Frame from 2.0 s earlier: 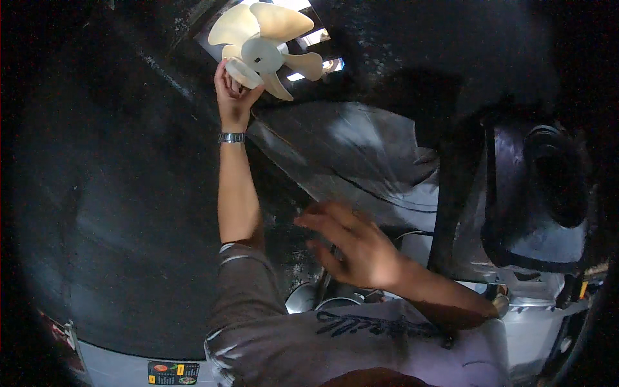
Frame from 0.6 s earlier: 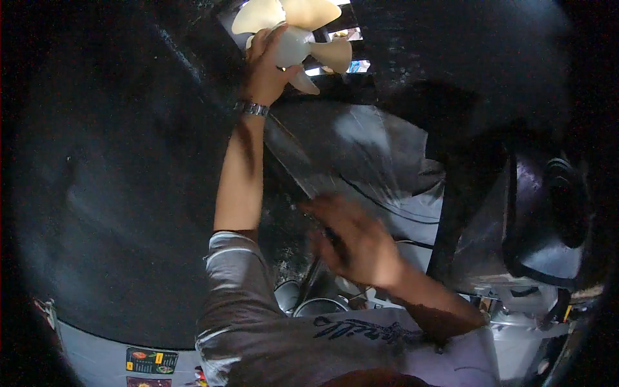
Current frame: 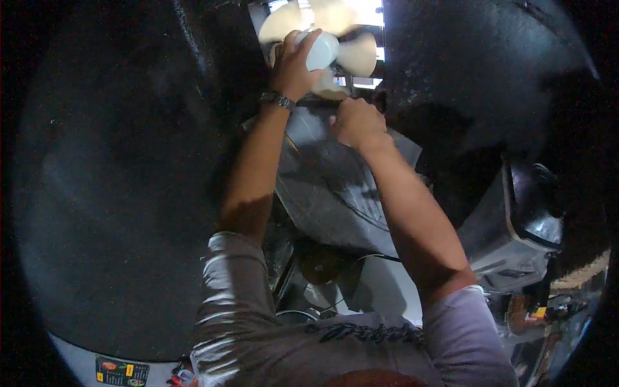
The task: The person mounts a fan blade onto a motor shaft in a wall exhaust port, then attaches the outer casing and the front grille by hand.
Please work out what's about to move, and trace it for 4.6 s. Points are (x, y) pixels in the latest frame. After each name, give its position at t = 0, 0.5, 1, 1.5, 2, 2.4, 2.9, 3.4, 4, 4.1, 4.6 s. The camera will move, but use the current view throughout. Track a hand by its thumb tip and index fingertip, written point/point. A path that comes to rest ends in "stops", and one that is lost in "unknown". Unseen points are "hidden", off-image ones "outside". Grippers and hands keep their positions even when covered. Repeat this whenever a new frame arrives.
left hand: (323, 72)/(321, 31) (324, 69)/(325, 31) (323, 71)/(321, 32) (322, 71)/(327, 34) (325, 73)/(326, 35) (329, 69)/(322, 35) (326, 68)/(317, 34) (319, 58)/(302, 35) (317, 61)/(305, 32) (317, 59)/(309, 37) (286, 51)/(282, 52)
right hand: (344, 115)/(350, 107) (348, 58)/(369, 27) (321, 34)/outside (361, 47)/(366, 41) (337, 38)/(349, 12) (323, 24)/outside (336, 48)/(336, 38) (335, 56)/(327, 32) (329, 60)/(321, 32) (335, 61)/(323, 34) (328, 60)/(319, 32)

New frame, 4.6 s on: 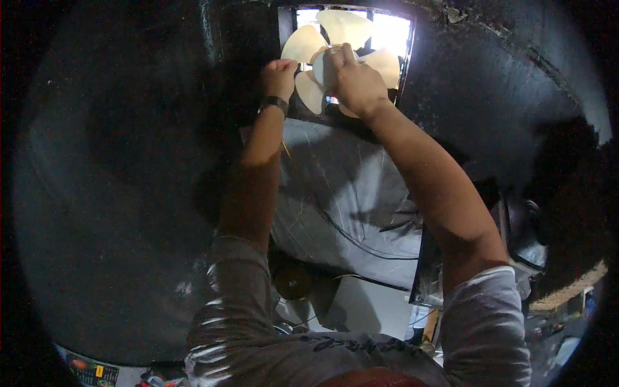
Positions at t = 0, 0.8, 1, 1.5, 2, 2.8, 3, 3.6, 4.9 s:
left hand: (294, 62)/(289, 63) (328, 105)/(322, 108) (325, 82)/(313, 70) (314, 97)/(305, 79) (324, 108)/(306, 87) (350, 76)/(320, 46) (347, 86)/(335, 44) (347, 91)/(338, 43) (338, 88)/(333, 46)
right hand: (338, 79)/(335, 50) (320, 66)/(350, 58) (328, 64)/(351, 74) (331, 61)/(353, 58) (339, 64)/(355, 62) (361, 57)/(377, 32) (368, 36)/(374, 22) (367, 28)/(369, 18) (366, 26)/(365, 20)

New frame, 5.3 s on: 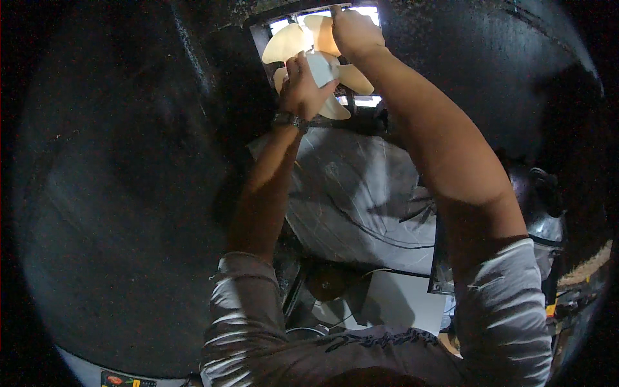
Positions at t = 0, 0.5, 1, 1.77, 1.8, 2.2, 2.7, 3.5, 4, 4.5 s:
cream five-blade fan propeller: (318, 67) (318, 65) (316, 65) (319, 65) (318, 65) (318, 60) (319, 63) (326, 67) (334, 78) (334, 78)
left hand: (335, 87)/(310, 50) (334, 88)/(307, 50) (327, 91)/(318, 50) (334, 87)/(313, 49) (333, 87)/(313, 49) (341, 80)/(311, 47) (336, 79)/(311, 50) (337, 89)/(310, 53) (304, 190)/(287, 180) (249, 337)/(246, 336)
right hand: (342, 23)/(341, 18) (340, 21)/(338, 17) (337, 20)/(334, 16) (340, 18)/(341, 19) (340, 20)/(342, 21) (338, 24)/(339, 17) (345, 55)/(347, 49) (349, 61)/(349, 52) (324, 172)/(325, 170) (311, 246)/(310, 242)

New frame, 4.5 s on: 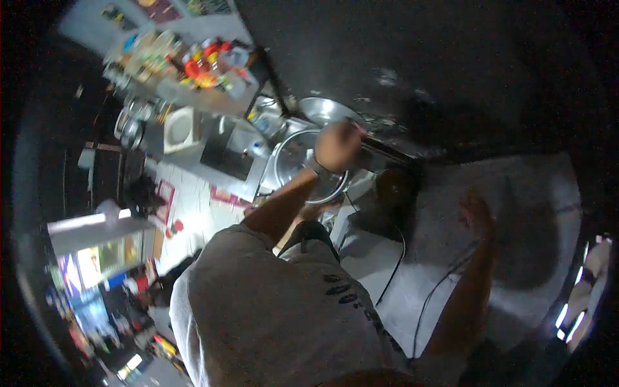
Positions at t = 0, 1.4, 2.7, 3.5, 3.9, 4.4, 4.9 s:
square white fan casing with round opening: (181, 130) (181, 130) (181, 130) (181, 130) (185, 152) (197, 156) (176, 151)
left hand: (358, 134)/(356, 128) (244, 117)/(243, 122) (238, 129)/(240, 138) (187, 151)/(175, 155) (186, 150)/(177, 158) (209, 155)/(200, 152) (168, 159)/(168, 156)
right hand: (460, 203)/(460, 199) (399, 206)/(402, 206) (274, 184)/(276, 182) (256, 170)/(258, 169) (261, 170)/(265, 170) (259, 171)/(262, 170) (238, 178)/(240, 174)

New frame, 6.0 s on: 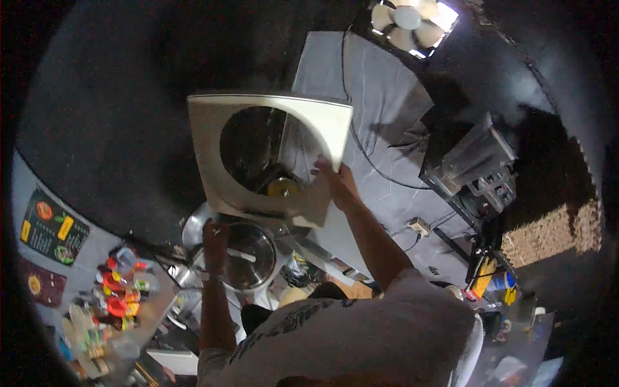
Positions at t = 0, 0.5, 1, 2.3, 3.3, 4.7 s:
square white fan casing with round opening: (269, 155) (378, 44) (410, 9) (404, 17) stops
left hand: (214, 228)/(209, 220) (311, 89)/(309, 86) (367, 24)/(366, 27) (364, 37)/(367, 40) (363, 38)/(364, 38) (363, 38)/(359, 47)
right hand: (314, 162)/(314, 160) (420, 72)/(434, 68) (450, 34)/(455, 25) (440, 42)/(451, 37) (434, 42)/(450, 39) (435, 45)/(448, 44)

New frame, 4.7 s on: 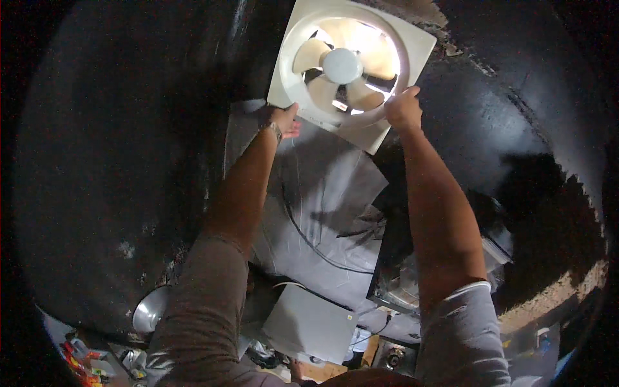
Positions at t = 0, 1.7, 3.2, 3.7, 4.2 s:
square white fan casing with round opening: (348, 70) (344, 66) (315, 64) (196, 188) (196, 188)
left hand: (298, 103)/(296, 114) outside (209, 386)/outside outside outside
right hand: (391, 99)/(410, 94) (329, 14)/(331, 0) (336, 153)/(349, 119) (270, 202)/(275, 181) (249, 359)/(246, 354)

